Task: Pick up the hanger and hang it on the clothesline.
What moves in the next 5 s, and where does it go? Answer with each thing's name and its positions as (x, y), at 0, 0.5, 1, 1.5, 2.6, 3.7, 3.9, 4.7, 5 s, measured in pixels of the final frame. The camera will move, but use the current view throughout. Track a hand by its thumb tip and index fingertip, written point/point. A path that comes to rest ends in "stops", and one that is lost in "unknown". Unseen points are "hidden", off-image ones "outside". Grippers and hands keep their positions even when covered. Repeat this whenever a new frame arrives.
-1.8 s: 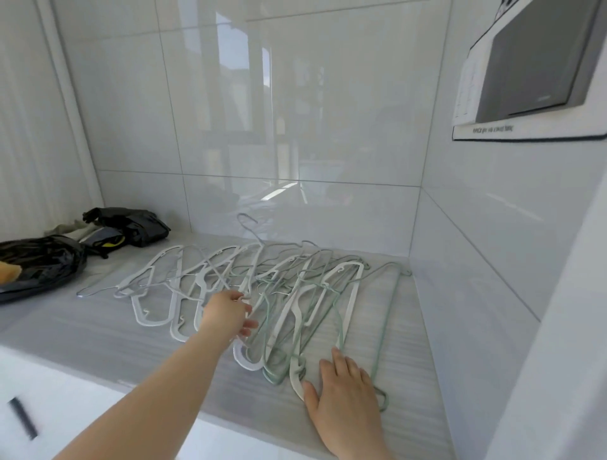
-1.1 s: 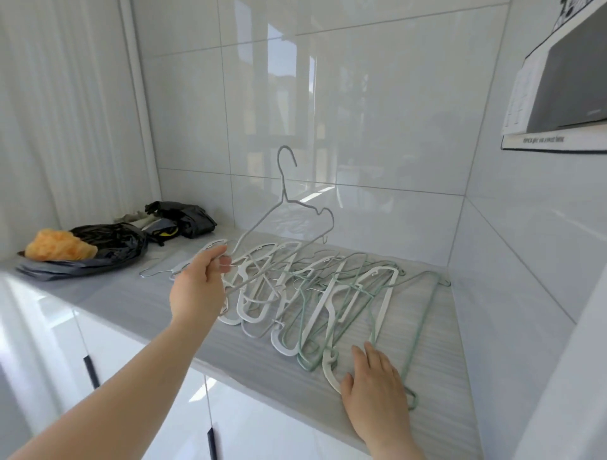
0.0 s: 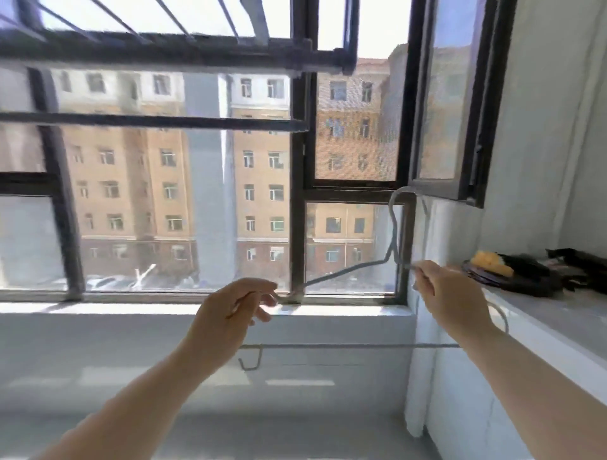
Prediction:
gray wire hanger: (384, 294) (67, 304) outside outside outside outside outside hidden hidden
left hand: (253, 292)/(289, 293) outside outside outside outside outside outside (139, 295)/(165, 293) (393, 405)/(420, 414)
right hand: (418, 272)/(415, 270) (102, 252)/(81, 245) outside outside outside outside outside (240, 324)/(257, 307) outside

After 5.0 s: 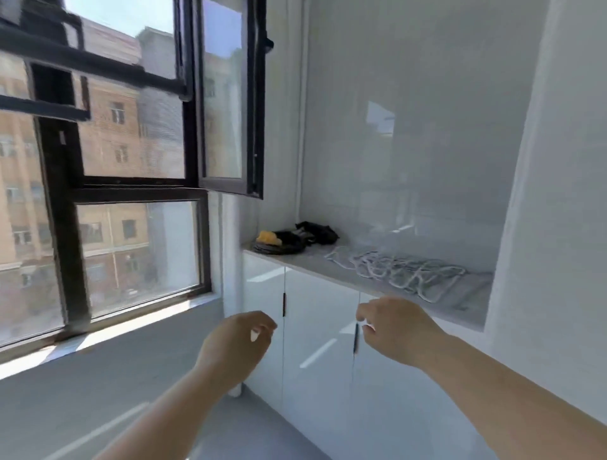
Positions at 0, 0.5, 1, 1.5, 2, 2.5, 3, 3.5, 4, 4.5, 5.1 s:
gray wire hanger: hidden hidden (372, 263) (372, 263) (373, 260) (375, 260) (372, 249) (381, 226) (322, 236) (69, 306) hidden
left hand: (268, 316)/(281, 314) (336, 293)/(343, 293) (363, 283)/(368, 282) (375, 263)/(375, 271) (378, 263)/(369, 274) (372, 269)/(373, 270) (361, 255)/(362, 255) (350, 238)/(356, 235) (263, 241)/(279, 239) outside unknown
right hand: (362, 314)/(353, 311) (413, 315)/(410, 309) (404, 291)/(408, 278) (402, 293)/(405, 302) (402, 280)/(405, 289) (402, 293)/(404, 301) (403, 297)/(407, 307) (404, 285)/(411, 275) (340, 226)/(340, 221) (94, 259)/(97, 269) unknown

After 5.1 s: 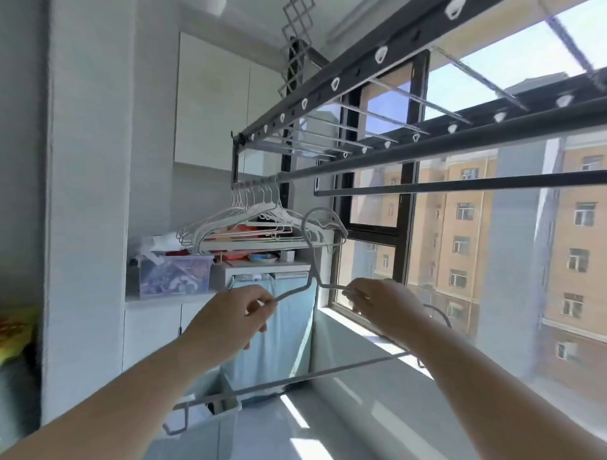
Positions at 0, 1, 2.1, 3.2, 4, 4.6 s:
gray wire hanger: (311, 322) (266, 224) (281, 227) (266, 224) hidden hidden
left hand: (278, 300)/(281, 306) (247, 211)/(252, 212) (271, 214)/(272, 217) (300, 225)/(302, 221) outside unknown
right hand: (345, 284)/(341, 289) (313, 175)/(312, 159) (312, 175)/(311, 161) (323, 210)/(320, 197) unknown

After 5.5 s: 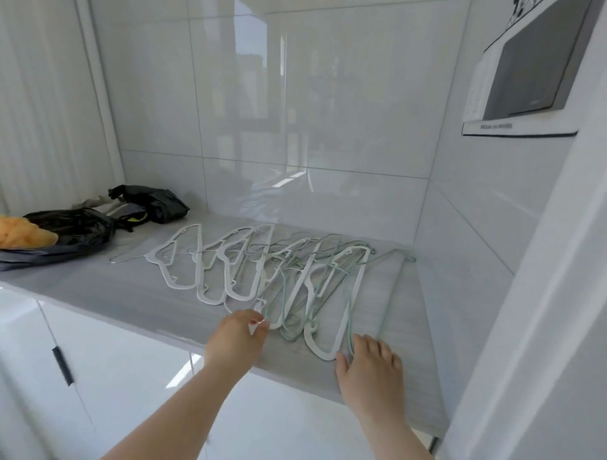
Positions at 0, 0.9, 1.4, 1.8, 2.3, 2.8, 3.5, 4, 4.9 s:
green wire hanger: (289, 285) (293, 281) (294, 256) (271, 250) (243, 226) (99, 233) hidden hidden hidden
left hand: (264, 314)/(261, 310) (277, 299)/(275, 300) (246, 286)/(253, 281) (227, 280)/(233, 274) (186, 284)/(193, 272) outside unknown
right hand: (330, 369)/(346, 370) (334, 359)/(344, 375) (340, 362)/(339, 378) (348, 357)/(347, 372) (343, 393)/(353, 382) (267, 344)/(270, 314) unknown

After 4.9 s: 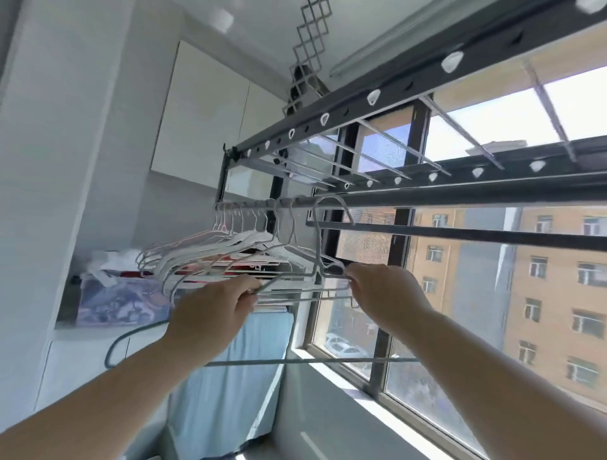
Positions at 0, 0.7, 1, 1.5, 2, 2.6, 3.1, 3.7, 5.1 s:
green wire hanger: (308, 308) (298, 258) (306, 276) stops
left hand: (255, 281)/(261, 271) (252, 235)/(259, 234) (264, 249)/(270, 246) (273, 260)/(274, 247) (255, 279)/(272, 270) outside unknown
right hand: (351, 268)/(342, 260) (376, 208)/(371, 192) (385, 212)/(382, 202) (389, 222)/(383, 203) (392, 294)/(387, 264) unknown

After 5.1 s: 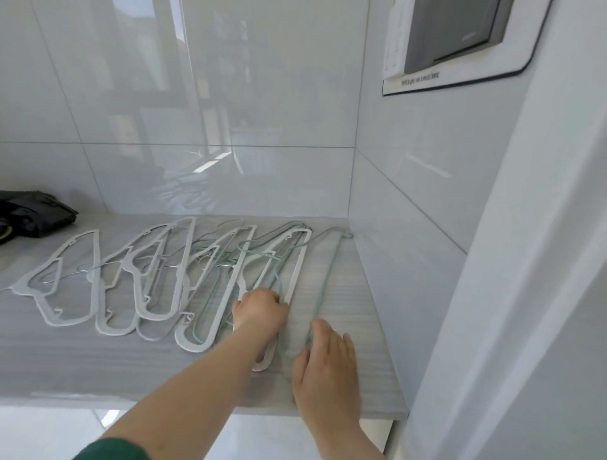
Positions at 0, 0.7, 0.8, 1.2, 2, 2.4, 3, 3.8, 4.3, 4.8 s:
green wire hanger: (303, 289) (243, 222) (230, 210) hidden hidden hidden hidden hidden hidden hidden
left hand: (279, 303)/(275, 316) (224, 256)/(230, 246) (198, 256)/(204, 247) outside unknown
right hand: (306, 349)/(308, 326) (291, 329)/(298, 359) (289, 332)/(295, 355) (241, 270)/(268, 222) unknown

